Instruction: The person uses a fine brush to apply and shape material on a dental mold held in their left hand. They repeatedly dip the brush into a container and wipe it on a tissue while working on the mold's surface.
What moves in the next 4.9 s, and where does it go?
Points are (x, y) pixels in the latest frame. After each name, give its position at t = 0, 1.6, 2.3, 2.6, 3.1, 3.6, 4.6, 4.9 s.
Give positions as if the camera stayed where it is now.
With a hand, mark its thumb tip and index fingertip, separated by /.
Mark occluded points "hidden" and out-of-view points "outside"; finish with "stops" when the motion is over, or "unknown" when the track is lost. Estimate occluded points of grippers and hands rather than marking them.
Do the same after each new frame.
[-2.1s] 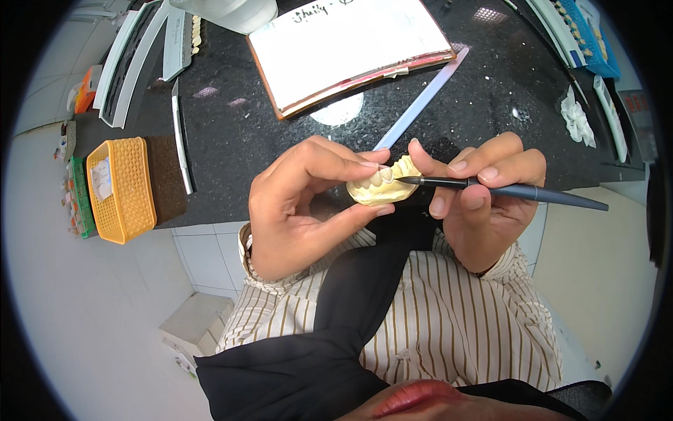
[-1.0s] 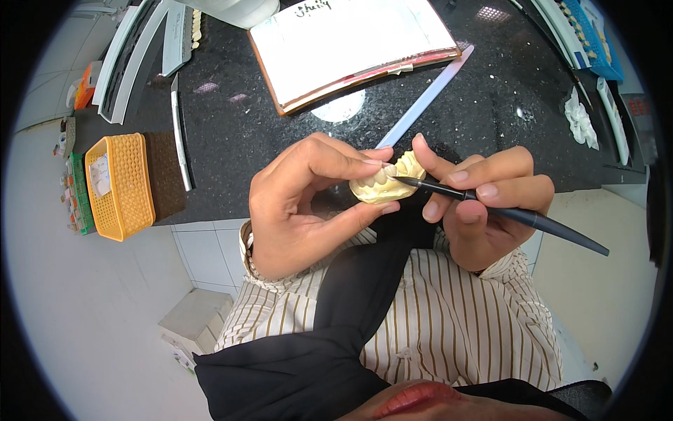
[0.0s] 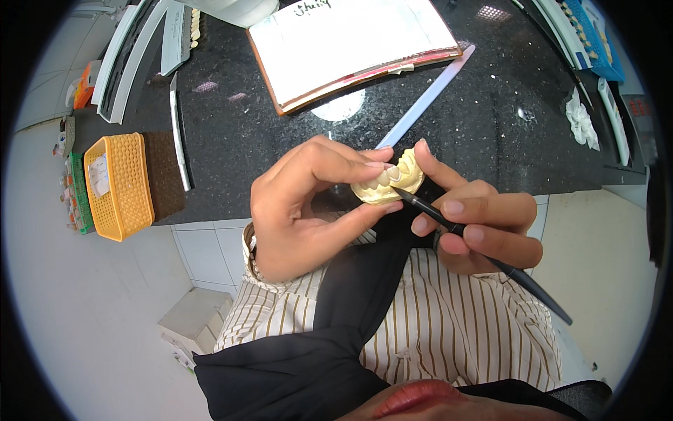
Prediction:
fine brush with dark blue handle: (486, 252) (465, 266) (465, 263) (467, 262) (473, 264) (474, 264) (480, 253) (486, 246)
right hand: (444, 238)/(470, 230) (415, 248)/(450, 256) (415, 250)/(451, 255) (414, 249)/(453, 251) (421, 247)/(460, 249) (441, 259)/(462, 247) (440, 248)/(468, 235) (429, 248)/(474, 232)

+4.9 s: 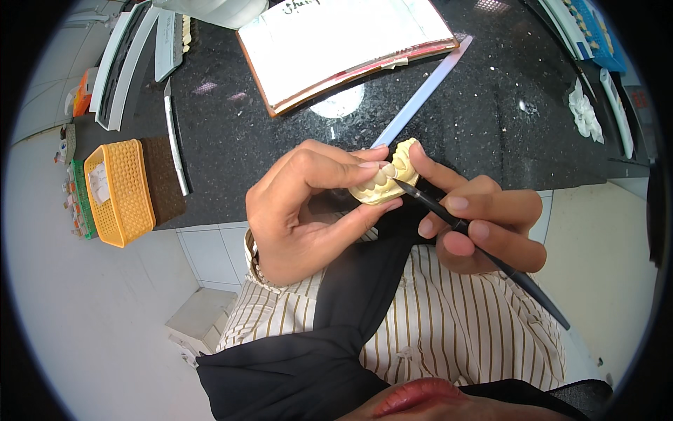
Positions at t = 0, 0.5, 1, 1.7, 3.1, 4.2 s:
fine brush with dark blue handle: (484, 246) (488, 242) (496, 230) (501, 206) (456, 261) (442, 263)
right hand: (425, 248)/(469, 232) (428, 243)/(472, 226) (443, 234)/(484, 209) (458, 215)/(493, 188) (403, 246)/(438, 255) (400, 240)/(424, 257)

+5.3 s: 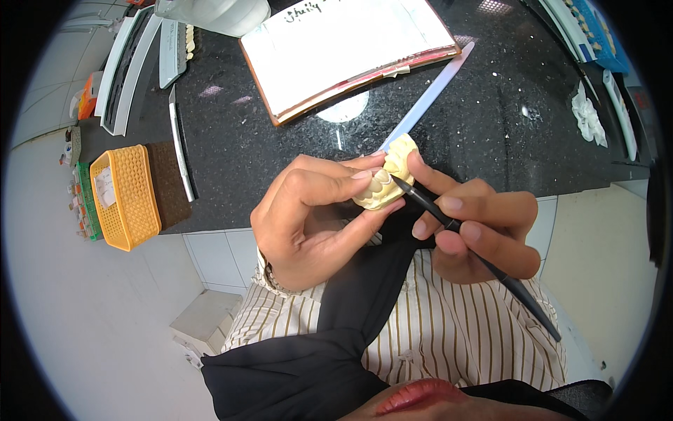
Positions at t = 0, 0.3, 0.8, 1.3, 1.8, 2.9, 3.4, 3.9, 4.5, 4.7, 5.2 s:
yellow dental mold: hidden hidden (386, 177) (383, 174) (383, 177) (385, 190) (385, 188) (384, 185) (381, 189) (308, 166) (228, 164)
fine brush with dark blue handle: (478, 249) (482, 244) (474, 254) (441, 269) (457, 260) (500, 184) (500, 184) (513, 175) (619, 196) (614, 176) (628, 146)
right hand: (426, 241)/(464, 232) (425, 236)/(469, 227) (438, 243)/(458, 237) (414, 243)/(428, 257) (433, 243)/(451, 239) (483, 185)/(485, 170) (483, 185)/(484, 169) (511, 168)/(503, 162) (607, 155)/(612, 152) (596, 141)/(598, 144) (607, 120)/(606, 128)

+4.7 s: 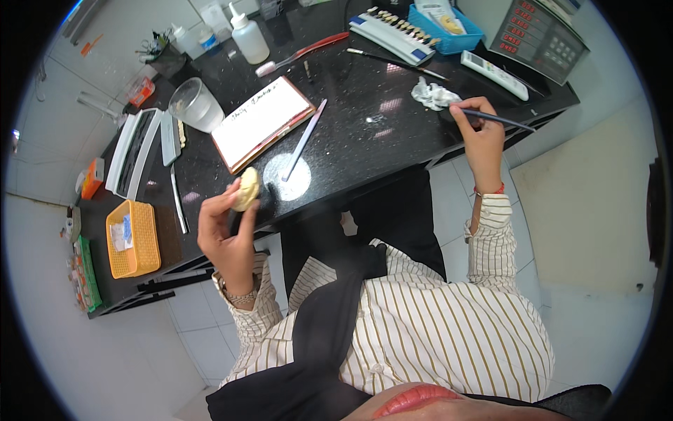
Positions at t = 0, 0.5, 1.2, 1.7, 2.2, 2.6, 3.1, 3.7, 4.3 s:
yellow dental mold: (247, 189) (207, 204) (206, 202) (202, 190) stops
fine brush with dark blue handle: (490, 117) (494, 88) (501, 94) (202, 35) (249, 0) (498, 96) (481, 73) (479, 87) (422, 115)
left hand: (254, 204)/(238, 198) (214, 210)/(203, 208) (214, 209)/(205, 205) (217, 194)/(198, 183) (216, 203)/(193, 187) (216, 201)/(189, 187) (210, 203)/(184, 190) (214, 205)/(183, 190) (363, 205)/(350, 179)
right hand: (457, 106)/(462, 107) (462, 85)/(469, 93) (481, 81)/(475, 79) (191, 55)/(193, 55) (234, 12)/(237, 13) (480, 88)/(482, 87) (469, 67)/(473, 73) (459, 81)/(455, 75) (405, 103)/(397, 93)

